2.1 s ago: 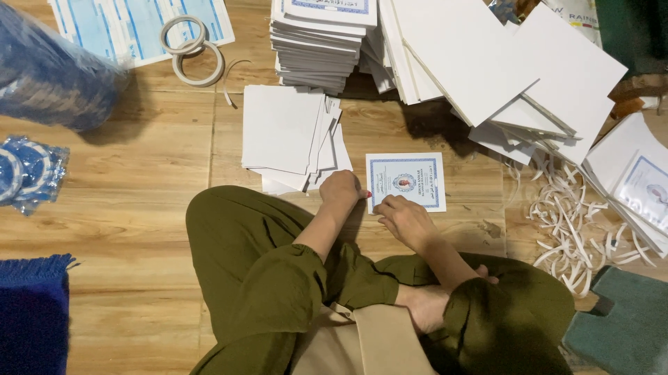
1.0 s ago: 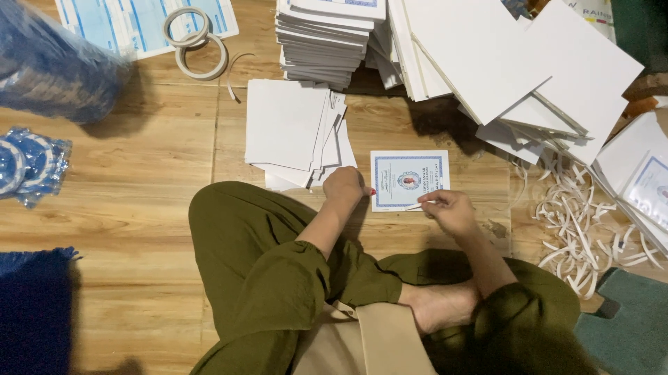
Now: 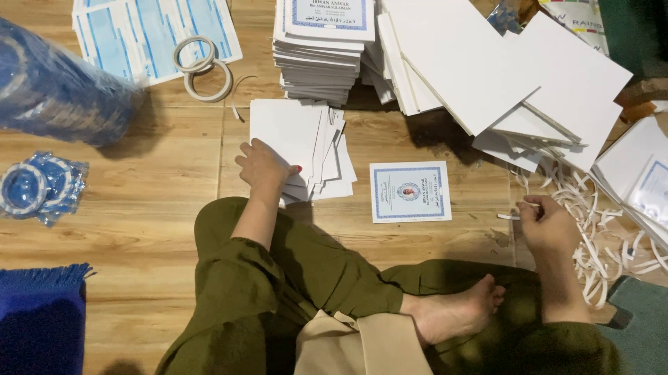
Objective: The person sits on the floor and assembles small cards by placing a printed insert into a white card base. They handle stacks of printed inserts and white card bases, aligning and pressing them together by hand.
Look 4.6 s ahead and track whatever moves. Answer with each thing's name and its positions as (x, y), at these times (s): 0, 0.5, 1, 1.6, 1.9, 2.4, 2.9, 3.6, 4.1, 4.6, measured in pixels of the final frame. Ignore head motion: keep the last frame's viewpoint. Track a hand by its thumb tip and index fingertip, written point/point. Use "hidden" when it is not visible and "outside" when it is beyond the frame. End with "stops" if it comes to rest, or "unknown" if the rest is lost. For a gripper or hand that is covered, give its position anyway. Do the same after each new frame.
white card cover: (286, 139) (295, 137) (396, 163) (414, 179) (412, 184) stops
white tape backing strip: (511, 216) (532, 210) stops
left hand: (300, 168)/(259, 150) (253, 145)/(256, 140) (392, 208)/(385, 203) (375, 200)/(370, 198) (374, 204)/(369, 203) stops
right hand: (524, 206)/(530, 201) (450, 202)/(451, 194) (426, 203)/(416, 203) (453, 192)/(458, 192) (451, 197)/(456, 196) stops

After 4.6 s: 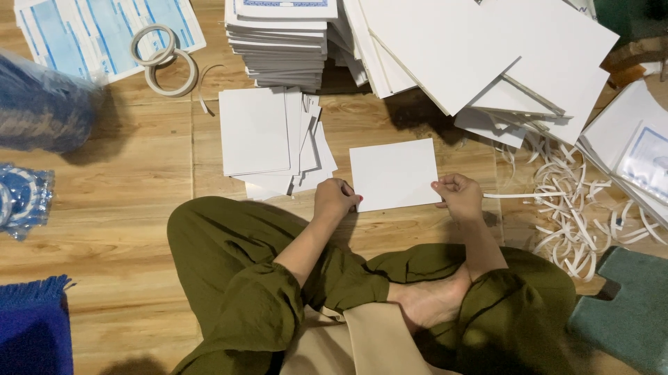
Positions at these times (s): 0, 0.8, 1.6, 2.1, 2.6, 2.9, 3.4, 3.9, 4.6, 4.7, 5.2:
white card cover: (395, 175) (395, 175) (395, 175) (395, 175) (395, 175) (395, 175) (395, 175) (395, 175) (397, 179) (397, 180) (391, 191)
left hand: (359, 200)/(352, 198) (359, 199)/(351, 198) (359, 199)/(352, 198) (359, 199)/(352, 198) (358, 199)/(352, 198) (359, 200)/(352, 198) (359, 198)/(352, 198) (365, 201)/(359, 163) (362, 198)/(354, 180) stops
right hand: (435, 183)/(440, 183) (435, 182)/(442, 183) (436, 183)/(442, 184) (438, 183)/(441, 184) (433, 192)/(442, 184) (433, 192)/(442, 184) (432, 194)/(441, 185) (421, 198)/(418, 167) (419, 202)/(442, 168) (418, 204)/(441, 168) (415, 198)/(431, 175)

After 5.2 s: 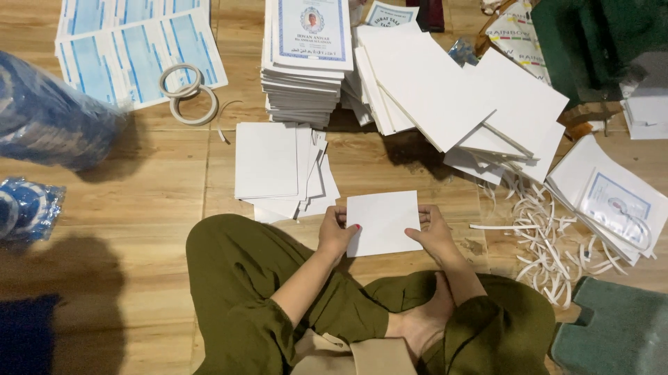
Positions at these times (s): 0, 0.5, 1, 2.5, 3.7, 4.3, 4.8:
white card cover: (383, 223) (402, 214) (438, 97) (437, 91) stops
white card cover: (266, 159) (266, 159) (263, 165) (285, 171) stops
blue-bordered printed booklet: (312, 26) (312, 26) (312, 26) (309, 30) (328, 61) (361, 199) (389, 201)
left hand: (358, 226)/(348, 212) (350, 205)/(349, 189) (274, 194)/(241, 174) (348, 75)/(283, 15) (283, 71)/(271, 53) (360, 233)/(350, 228) (337, 213)/(334, 210)
right hand: (405, 230)/(418, 210) (441, 228)/(436, 218) (461, 128)/(484, 124) (366, 239)/(367, 230) (369, 239)/(368, 233) (392, 219)/(393, 210) (414, 216)/(421, 203)

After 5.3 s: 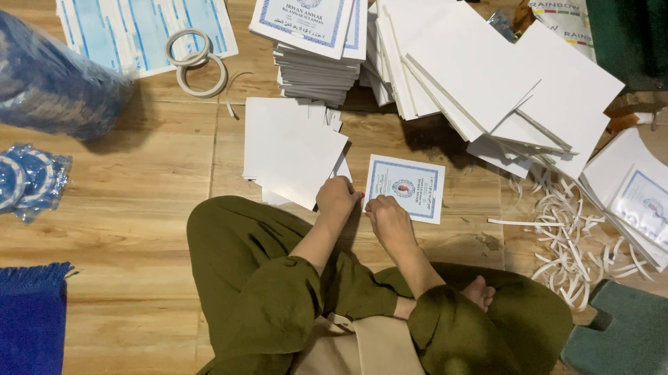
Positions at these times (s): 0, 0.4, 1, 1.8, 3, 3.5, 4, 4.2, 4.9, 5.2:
white card cover: (299, 158) (299, 158) (299, 158) (299, 158) (299, 158) (299, 158) (290, 159) (296, 164) (413, 253) (566, 288)
white tape backing strip: hidden hidden hidden (367, 209) (371, 214) (551, 254) (482, 246) hidden hidden hidden
left hand: (357, 196)/(350, 196) (361, 201)/(351, 199) (363, 201)/(353, 199) (361, 199)/(352, 197) (364, 201)/(353, 197) (363, 201)/(352, 196) (336, 181)/(306, 154) (329, 183)/(308, 160) (380, 189)/(391, 187) (408, 232)/(397, 193)
right hand: (368, 214)/(370, 213) (367, 218)/(368, 218) (367, 220)/(369, 219) (368, 218)/(371, 215) (376, 223)/(379, 219) (559, 248)/(570, 249) (479, 223)/(492, 219) (446, 230)/(453, 224) (423, 224)/(427, 211) (494, 234)/(485, 233)

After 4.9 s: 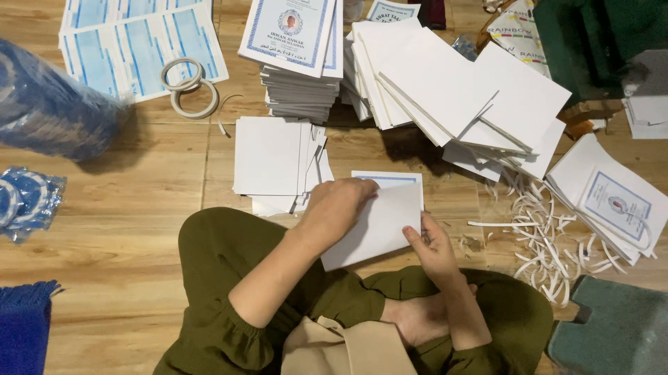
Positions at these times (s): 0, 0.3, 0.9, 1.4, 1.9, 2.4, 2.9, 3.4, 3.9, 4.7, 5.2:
white card cover: (376, 224) (439, 206) (414, 216) (393, 211) (410, 208) (409, 207) (410, 213) (395, 202) (388, 205) stops
left hand: (361, 195)/(371, 194) (386, 230)/(376, 197) (355, 242)/(350, 241) (351, 233)/(345, 239) (370, 209)/(356, 219) (366, 218)/(360, 223) (367, 222)/(362, 228) (357, 220)/(349, 220) stops
right hand: (405, 229)/(408, 217) (467, 233)/(459, 233) (447, 254)/(444, 246) (433, 245)/(429, 237) (453, 246)/(450, 235) (454, 248)/(451, 235) (456, 247)/(459, 233) (435, 221)/(438, 218) (425, 219)/(426, 219) stops

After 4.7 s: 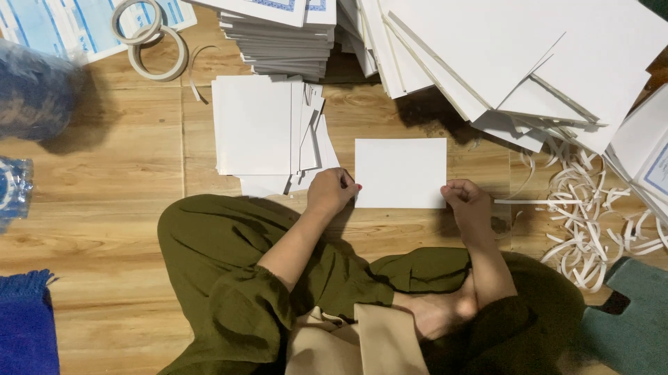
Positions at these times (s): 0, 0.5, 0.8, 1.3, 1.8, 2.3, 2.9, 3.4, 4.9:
white card cover: (401, 173) (400, 173) (399, 172) (399, 173) (400, 175) (401, 175) (400, 178) (396, 190) (539, 50)
white card cover: (254, 125) (254, 125) (254, 125) (254, 125) (254, 125) (254, 125) (254, 125) (254, 125) (310, 158)
left hand: (357, 188)/(350, 190) (356, 187)/(349, 190) (356, 187)/(349, 190) (358, 188)/(350, 191) (358, 189)/(351, 191) (359, 191)/(352, 192) (355, 198)/(354, 176) (367, 203)/(359, 197) (291, 180)/(281, 187)
right hand: (442, 188)/(445, 187) (440, 189)/(443, 187) (440, 189)/(444, 188) (439, 190)/(444, 188) (442, 190)/(447, 190) (441, 191)/(447, 191) (440, 197)/(445, 193) (431, 210)/(442, 205) (395, 216)/(379, 206)

